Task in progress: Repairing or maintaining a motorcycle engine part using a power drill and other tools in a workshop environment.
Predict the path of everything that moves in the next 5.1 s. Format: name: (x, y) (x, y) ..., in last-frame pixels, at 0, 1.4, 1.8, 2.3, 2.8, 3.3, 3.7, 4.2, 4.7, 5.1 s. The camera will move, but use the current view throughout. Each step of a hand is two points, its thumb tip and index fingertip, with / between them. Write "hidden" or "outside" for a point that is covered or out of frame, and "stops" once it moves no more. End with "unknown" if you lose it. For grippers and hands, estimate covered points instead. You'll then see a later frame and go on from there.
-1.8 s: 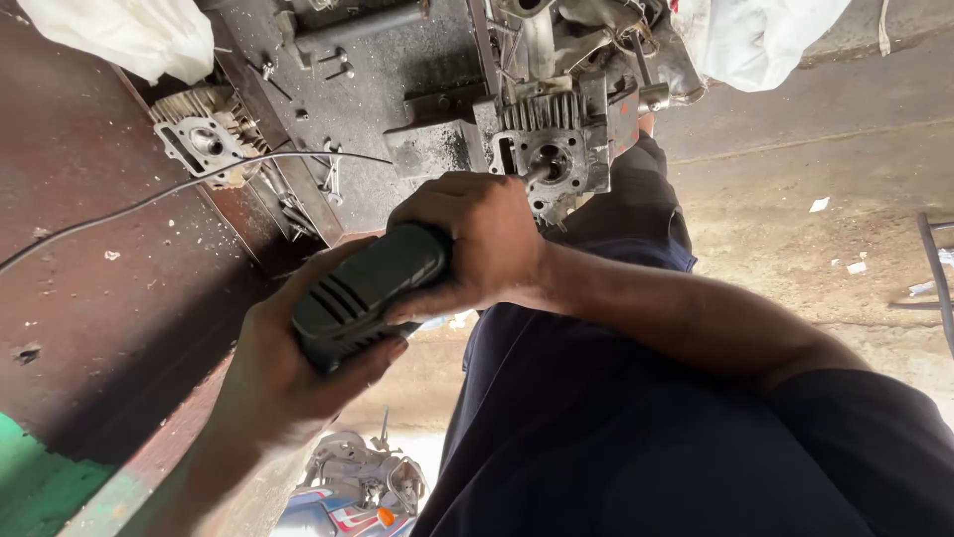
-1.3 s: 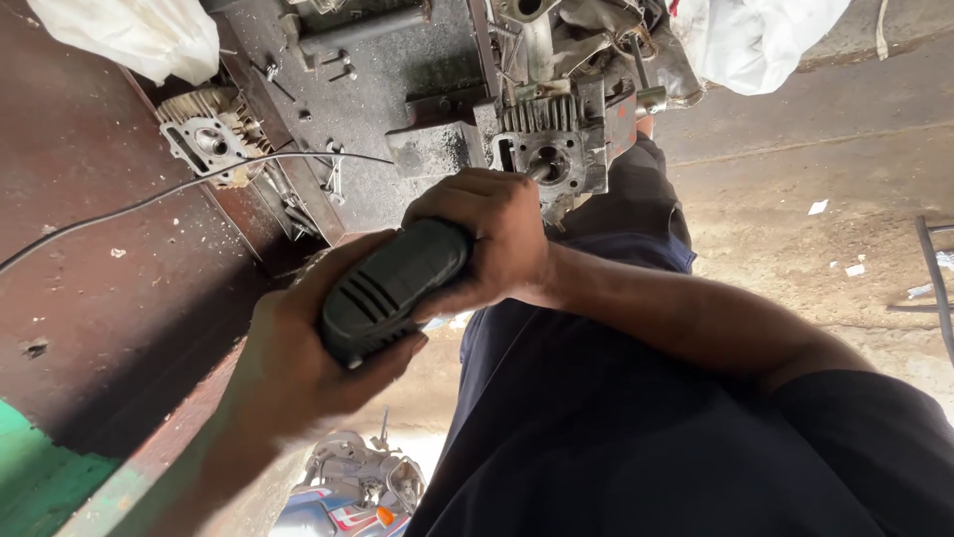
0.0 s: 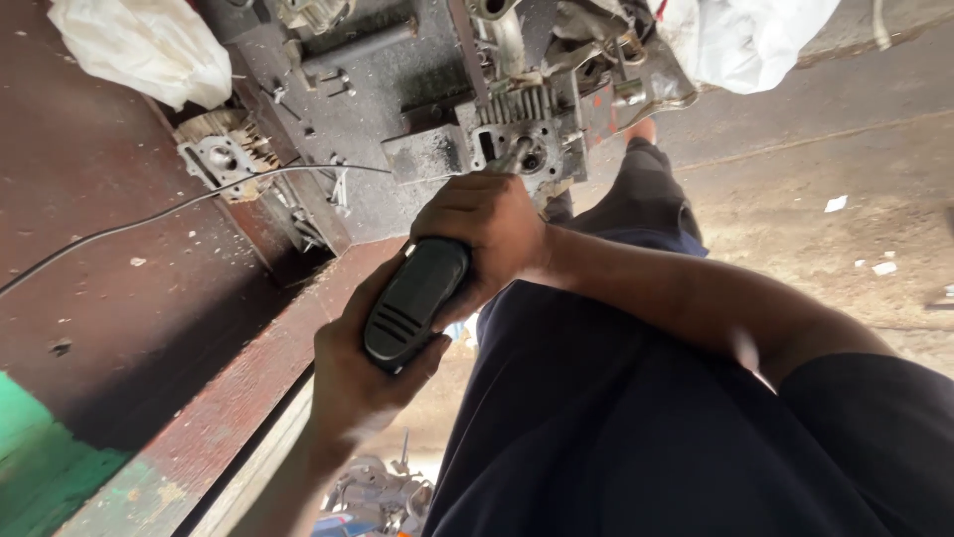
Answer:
teal power drill: (432, 276) (465, 319) (486, 340) (432, 330) (386, 321) (518, 331) (509, 336) (537, 344) (517, 330) (511, 352)
left hand: (440, 338)/(402, 258) (490, 375)/(447, 321) (511, 390)/(455, 341) unknown
right hand: (429, 319)/(418, 239) (481, 363)/(453, 288) (510, 387)/(465, 314) (493, 254)/(449, 257) (396, 279)/(417, 241) (541, 364)/(487, 304) (493, 331)/(476, 309) (519, 340)/(502, 339) (508, 338)/(483, 331) (522, 361)/(475, 343)

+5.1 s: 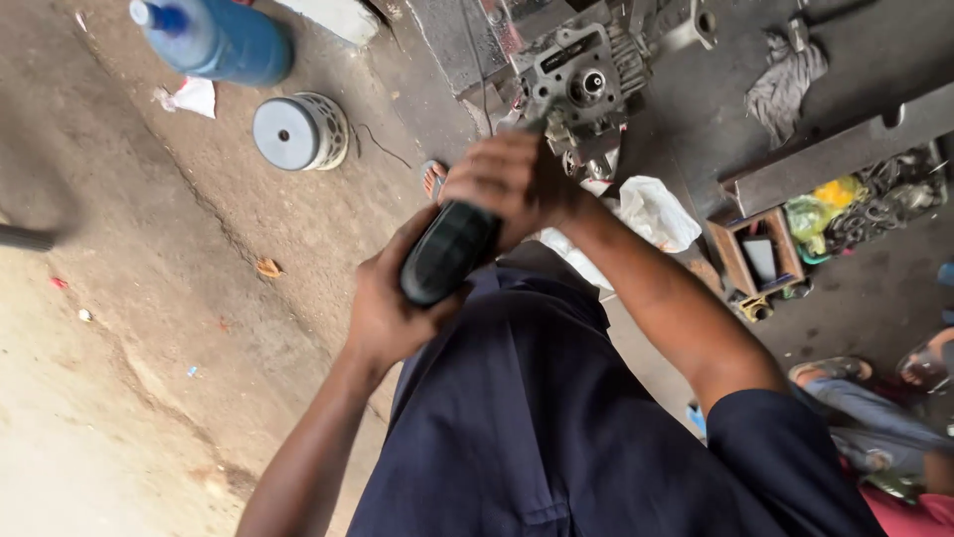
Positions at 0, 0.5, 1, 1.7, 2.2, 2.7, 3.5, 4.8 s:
teal power drill: (462, 236) (435, 258) (408, 267) (430, 231) (443, 256) (449, 245) (429, 144) hidden
left hand: (457, 288)/(428, 202) (457, 291)/(432, 228) (437, 314)/(426, 234) (433, 258)/(447, 219) (449, 303)/(462, 220) (451, 284)/(455, 214) (439, 203)/(421, 125) (899, 163)/(881, 114)
right hand: (449, 251)/(445, 188) (463, 276)/(438, 216) (445, 237)/(450, 210) (462, 223)/(434, 198) (476, 225)/(484, 191) (468, 249)/(464, 198) (476, 145)/(466, 79) (648, 135)/(660, 90)

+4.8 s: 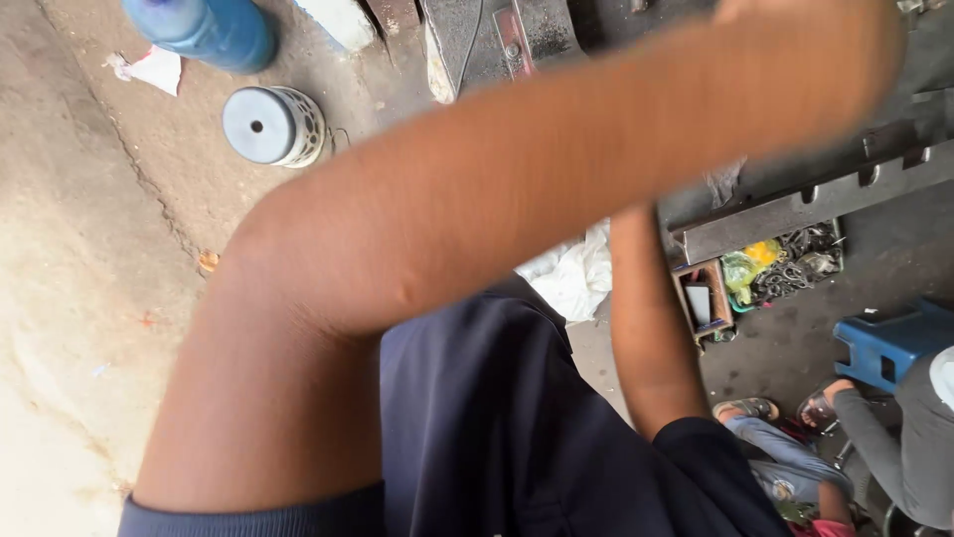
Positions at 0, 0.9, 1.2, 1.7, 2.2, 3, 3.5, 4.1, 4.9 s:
teal power drill: hidden (524, 223) (517, 202) (479, 134) (478, 17) (521, 37) stops
cylinder head with intake pipe: (638, 86) (638, 86) (638, 86) (638, 86) (638, 86) (705, 223) (733, 218) (796, 140) (693, 55)
left hand: (925, 152)/(913, 114) (515, 279)/(506, 188) (501, 254)/(499, 170) (460, 188)/(471, 95) (446, 32)/(469, 35) (666, 263)/(696, 180) (669, 263)/(722, 176) (696, 189)/(800, 115) (627, 3)/outside
right hand: (682, 136)/(694, 100) (532, 240)/(545, 169) (538, 213)/(555, 162) (507, 146)/(542, 90) (507, 235)/(521, 220) (699, 222)/(660, 207) (562, 279)/(573, 260) (723, 174)/(839, 117) (642, 101)/(710, 30)

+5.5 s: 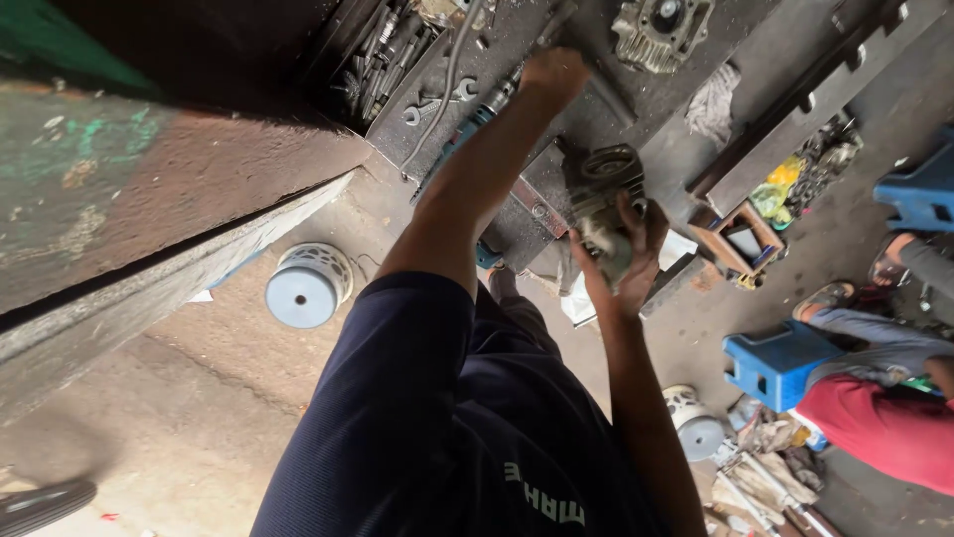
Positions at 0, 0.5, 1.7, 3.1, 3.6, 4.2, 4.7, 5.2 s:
cylinder head with intake pipe: (605, 201) (595, 147) (595, 119) stops
cylinder head with black hose loop: (660, 27) (660, 27) (660, 27) (660, 27) (689, 64) (722, 264) (634, 342) (625, 311)
left hand: (562, 86)/(565, 77) (484, 152)/(487, 147) (594, 54)/(596, 48) (608, 149)/(617, 85) (679, 89)/(677, 31) (642, 248)/(743, 234) (562, 298)/(591, 373) (576, 295)/(631, 272)
right hand: (573, 230)/(624, 191) (602, 155)/(640, 148) (665, 333)/(669, 331) (562, 423)/(559, 423) (551, 444)/(551, 441) (627, 379)/(630, 382) (617, 354)/(595, 286) (612, 351)/(601, 278)

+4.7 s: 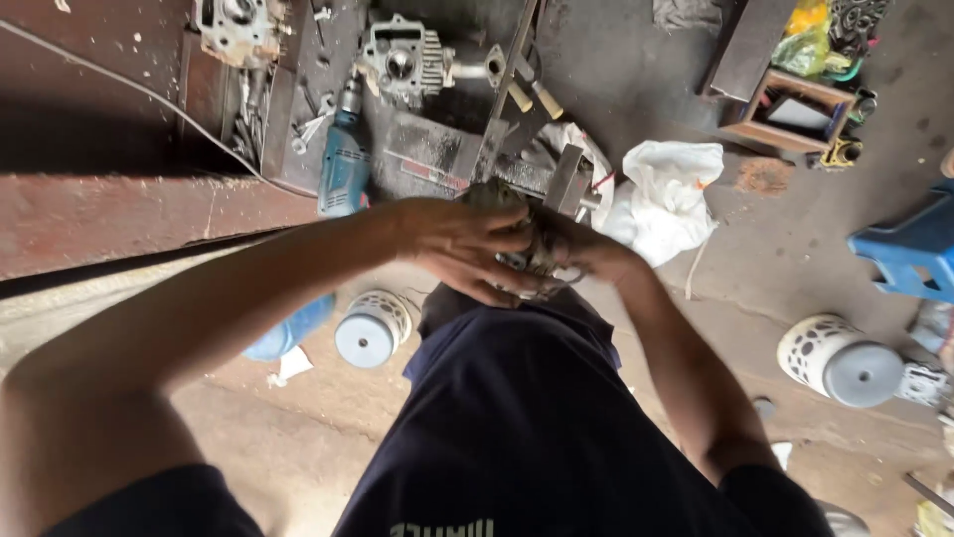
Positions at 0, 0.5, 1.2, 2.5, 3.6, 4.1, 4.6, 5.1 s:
cylinder head with black hose loop: (514, 239) (516, 213) (523, 159) (550, 142) (497, 124) (493, 170) (488, 194) (489, 192)
metal vise handle: (601, 183) (601, 183) (601, 183) (659, 64) (520, 89) hidden hidden hidden
left hand: (446, 237)/(517, 296) (464, 227)/(464, 169) (547, 208)/(494, 121) (568, 195)/(495, 126) (558, 183)/(483, 134) (506, 186)/(493, 190) (507, 192)/(494, 184) (505, 197)/(490, 189)
right hand: (540, 262)/(509, 207) (546, 262)/(520, 196) (570, 243)/(570, 244) (583, 141)/(583, 133) (555, 138)/(555, 129) (545, 164)/(547, 145) (524, 175)/(536, 151) (606, 62)/(601, 52)

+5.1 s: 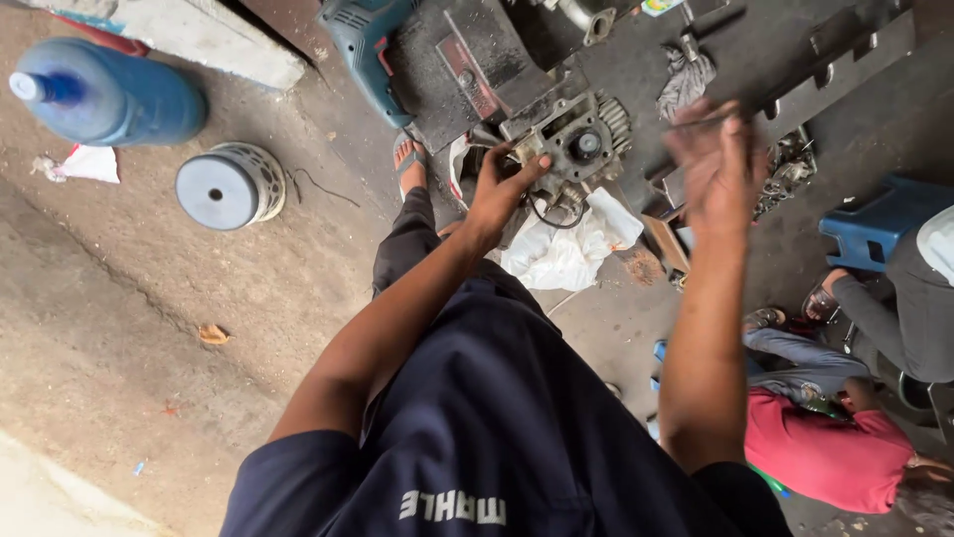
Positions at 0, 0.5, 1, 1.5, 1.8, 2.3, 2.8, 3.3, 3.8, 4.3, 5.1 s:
teal power drill: (362, 33) (362, 33) (362, 33) (362, 33) (362, 33) (362, 33) (362, 33) (381, 24) (384, 15) (432, 92) (445, 213)
small engine valve: (587, 143) (587, 143) (559, 132) (526, 119) hidden hidden hidden hidden hidden hidden hidden
left hand: (541, 161)/(511, 144) (583, 207)/(571, 143) (576, 147)/(564, 131) (529, 140)/(524, 153) (551, 137)/(558, 126) outside outside (399, 75)/outside (399, 68)/outside (428, 141)/(423, 51) (403, 285)/(405, 199)
right hand: (727, 120)/(722, 109) (608, 111)/(600, 101) (590, 115)/(573, 102) (608, 114)/(615, 94) (613, 100)/(606, 79) (608, 133)/(609, 117) (602, 274)/(601, 267) (537, 305)/(530, 303) (551, 281)/(556, 275) (518, 222)/(534, 202) (503, 161)/(459, 169)

